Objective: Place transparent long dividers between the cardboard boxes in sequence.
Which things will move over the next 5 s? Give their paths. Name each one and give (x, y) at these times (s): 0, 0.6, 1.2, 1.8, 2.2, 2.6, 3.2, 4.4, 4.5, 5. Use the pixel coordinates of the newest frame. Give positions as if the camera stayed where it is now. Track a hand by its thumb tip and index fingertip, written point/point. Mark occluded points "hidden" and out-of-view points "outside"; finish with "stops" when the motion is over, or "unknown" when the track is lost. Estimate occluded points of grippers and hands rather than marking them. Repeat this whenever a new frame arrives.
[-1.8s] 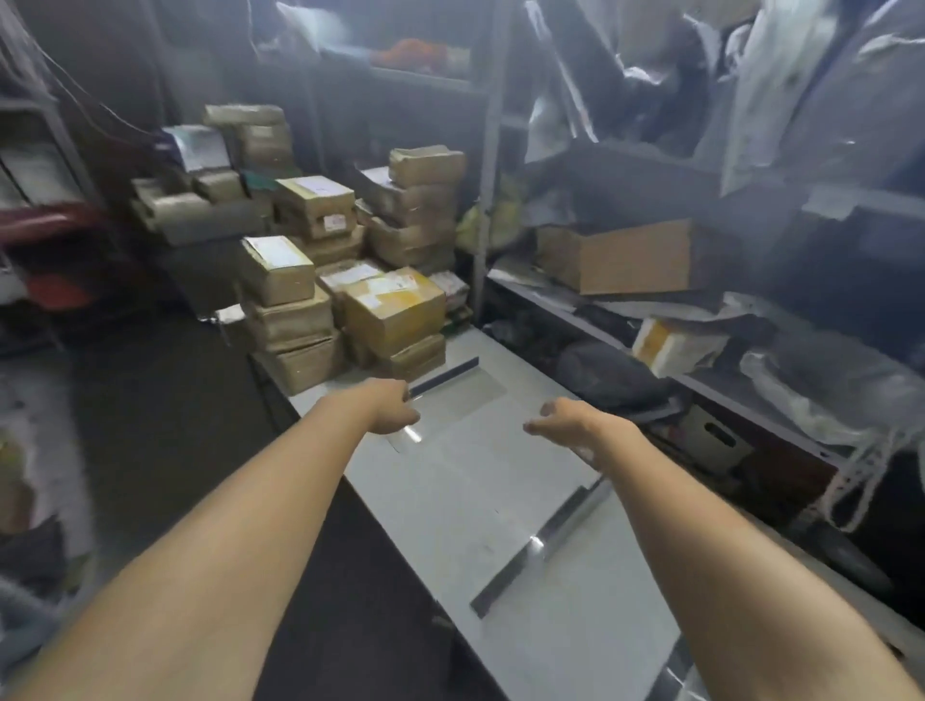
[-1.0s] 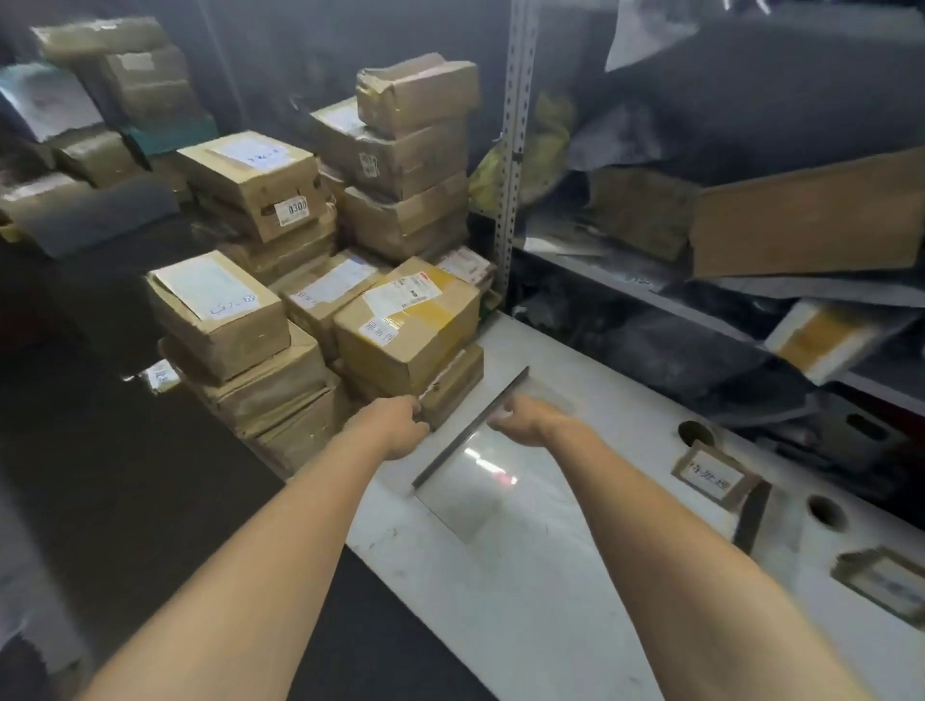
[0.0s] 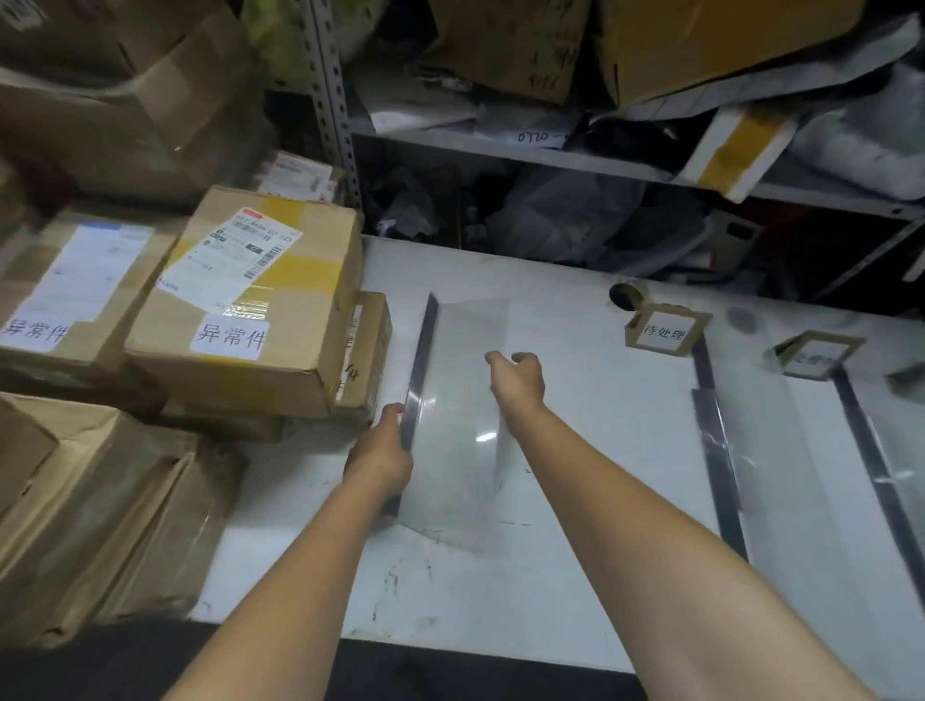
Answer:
transparent divider with black strip: (451, 416) (443, 409) (439, 414) (459, 366) (787, 376) outside outside outside outside outside
left hand: (392, 452)/(402, 405) (449, 389)/(448, 387) (420, 403)/(418, 395) (481, 314)/(469, 310) outside/(816, 344) outside outside outside outside outside
right hand: (492, 355)/(510, 356) (443, 353)/(447, 372) (427, 336)/(462, 333) (477, 185)/(491, 220) (916, 121)/(834, 174) outside outside outside outside outside

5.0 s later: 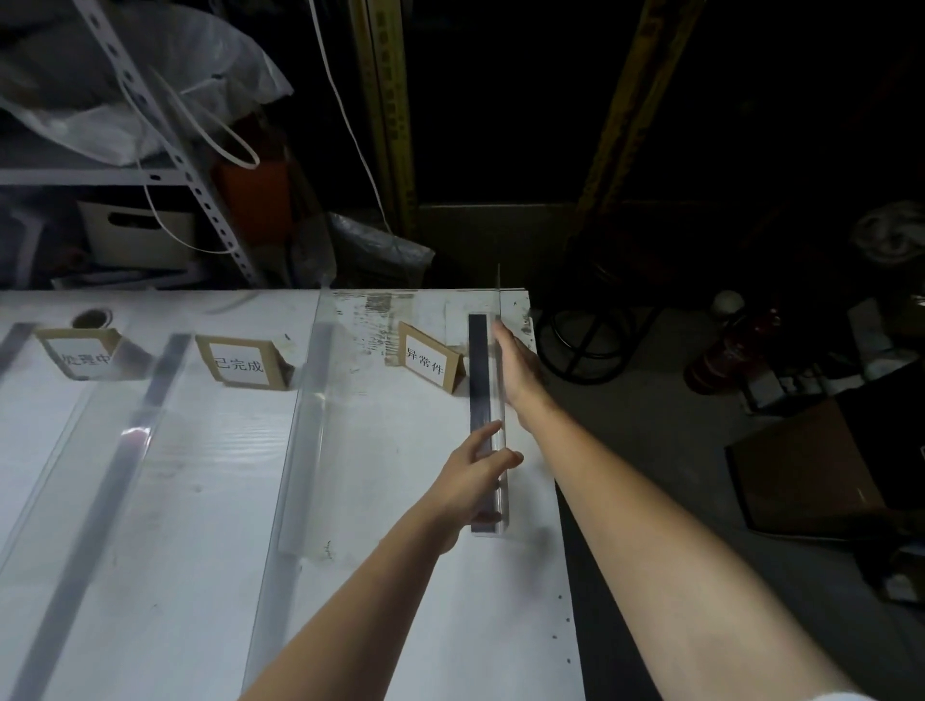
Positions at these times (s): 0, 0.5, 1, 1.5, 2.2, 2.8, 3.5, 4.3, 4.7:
transparent divider with black strip: (490, 415) (490, 414) (484, 366) stops
left hand: (519, 449)/(502, 418) (525, 448)/(502, 424) (472, 454)/(451, 429) (153, 448)/(151, 394) unknown
right hand: (495, 321)/(491, 326) (497, 322)/(494, 334) (486, 344)/(510, 338) (328, 343)/(358, 320) outside outside outside outside outside

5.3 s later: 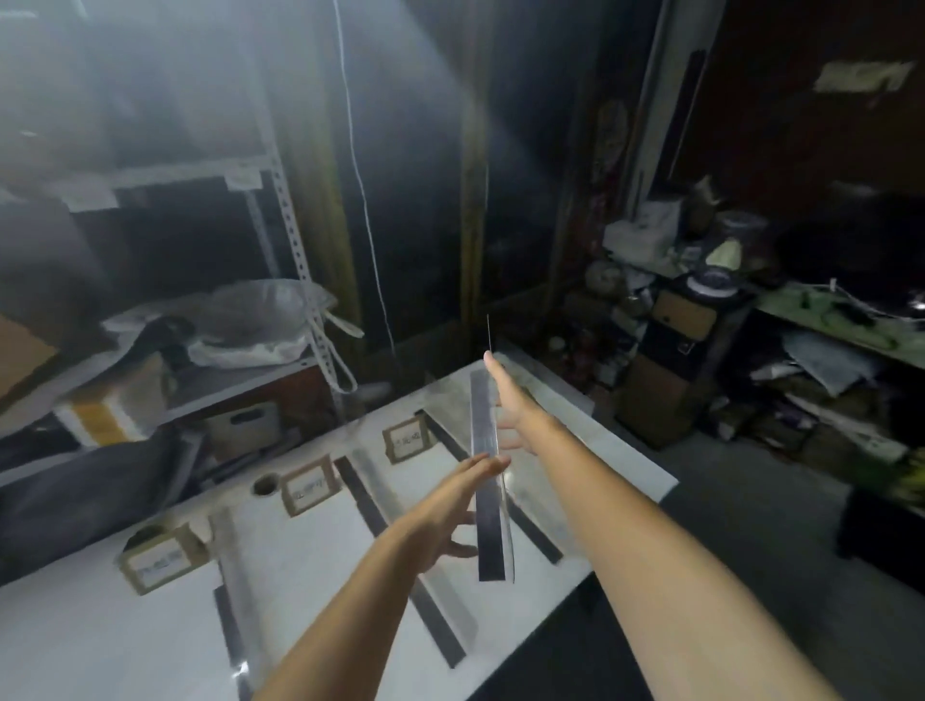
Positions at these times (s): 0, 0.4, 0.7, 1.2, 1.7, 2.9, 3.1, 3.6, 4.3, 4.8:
transparent divider with black strip: (491, 470) (563, 421) (561, 380) (571, 364) (602, 390) (605, 428) stops
left hand: (508, 455)/(492, 453) (591, 394)/(570, 407) (576, 353)/(565, 366) (589, 336)/(573, 350) (614, 366)/(598, 376) (637, 434)/(601, 414) (639, 440)/(602, 416) (642, 429)/(603, 425) (575, 402)/(552, 405) (497, 369)/(482, 369)
right hand: (483, 353)/(491, 374) (546, 330)/(550, 349) (541, 310)/(546, 326) (535, 307)/(533, 325) (557, 329)/(549, 346) (555, 374)/(548, 387) (555, 371)/(547, 384) (555, 371)/(548, 388) (543, 362)/(540, 362) (504, 359)/(504, 367)

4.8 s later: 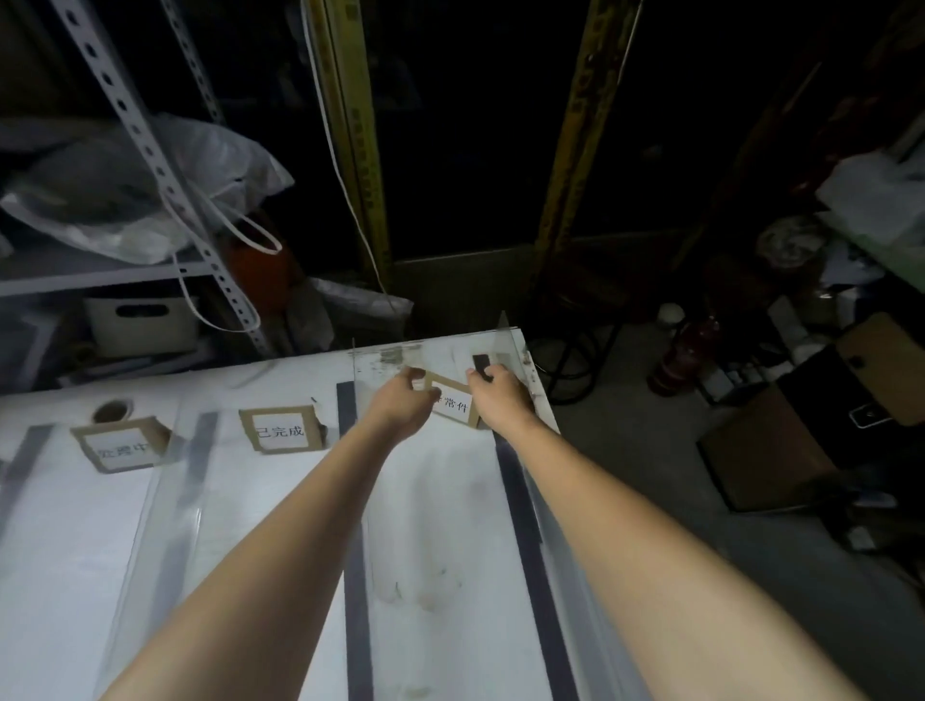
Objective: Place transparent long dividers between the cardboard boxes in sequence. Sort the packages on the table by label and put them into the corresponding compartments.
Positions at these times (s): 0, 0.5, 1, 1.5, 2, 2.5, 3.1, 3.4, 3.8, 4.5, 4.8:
small cardboard sign reading 异常件: (451, 400) (453, 401) (446, 398) (433, 398) stops
left hand: (436, 390)/(424, 374) (429, 387)/(425, 371) (417, 389)/(412, 369) (398, 385)/(397, 372) (397, 358)/(396, 346) (164, 413)/(158, 390) unknown
right hand: (470, 370)/(475, 377) (476, 365)/(466, 400) (463, 361)/(456, 395) (446, 362)/(451, 388) (454, 354)/(473, 357) (382, 345)/(407, 328) outside unknown

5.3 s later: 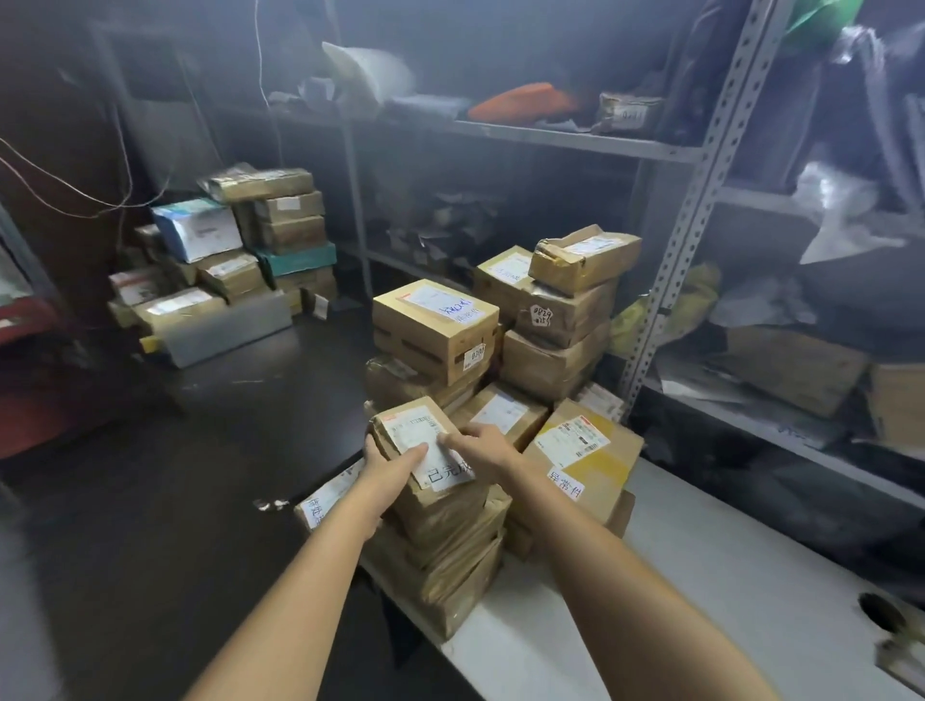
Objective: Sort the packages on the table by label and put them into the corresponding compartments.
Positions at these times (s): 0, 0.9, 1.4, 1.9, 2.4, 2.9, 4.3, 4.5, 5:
small cardboard box labeled 已完成: (426, 457) (569, 458) outside outside outside outside outside outside outside
left hand: (423, 447)/(366, 438) (554, 429)/(555, 420) outside/(920, 581) outside outside outside outside outside outside
right hand: (438, 433)/(451, 437) (598, 445)/(602, 437) outside outside outside outside outside outside outside

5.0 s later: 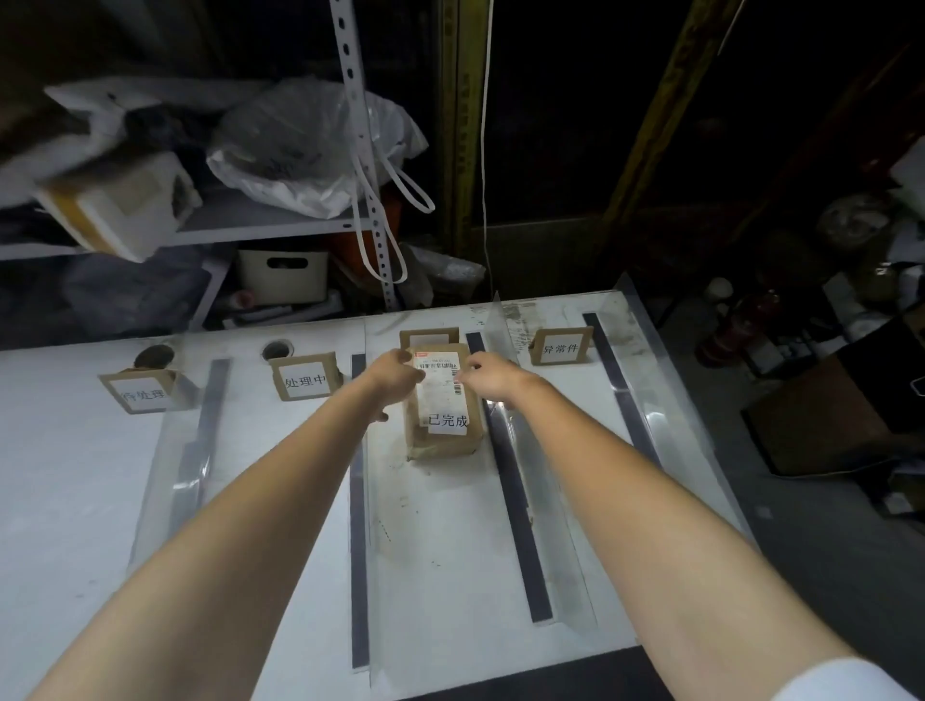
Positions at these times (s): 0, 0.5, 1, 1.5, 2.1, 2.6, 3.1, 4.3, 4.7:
taped cardboard box labeled 处理中: hidden hidden outside outside outside outside outside outside (8, 456)
left hand: (421, 375)/(410, 356) (178, 402)/(157, 378) outside outside unknown
right hand: (459, 373)/(464, 364) (338, 336)/(362, 312) outside outside outside outside outside outside outside

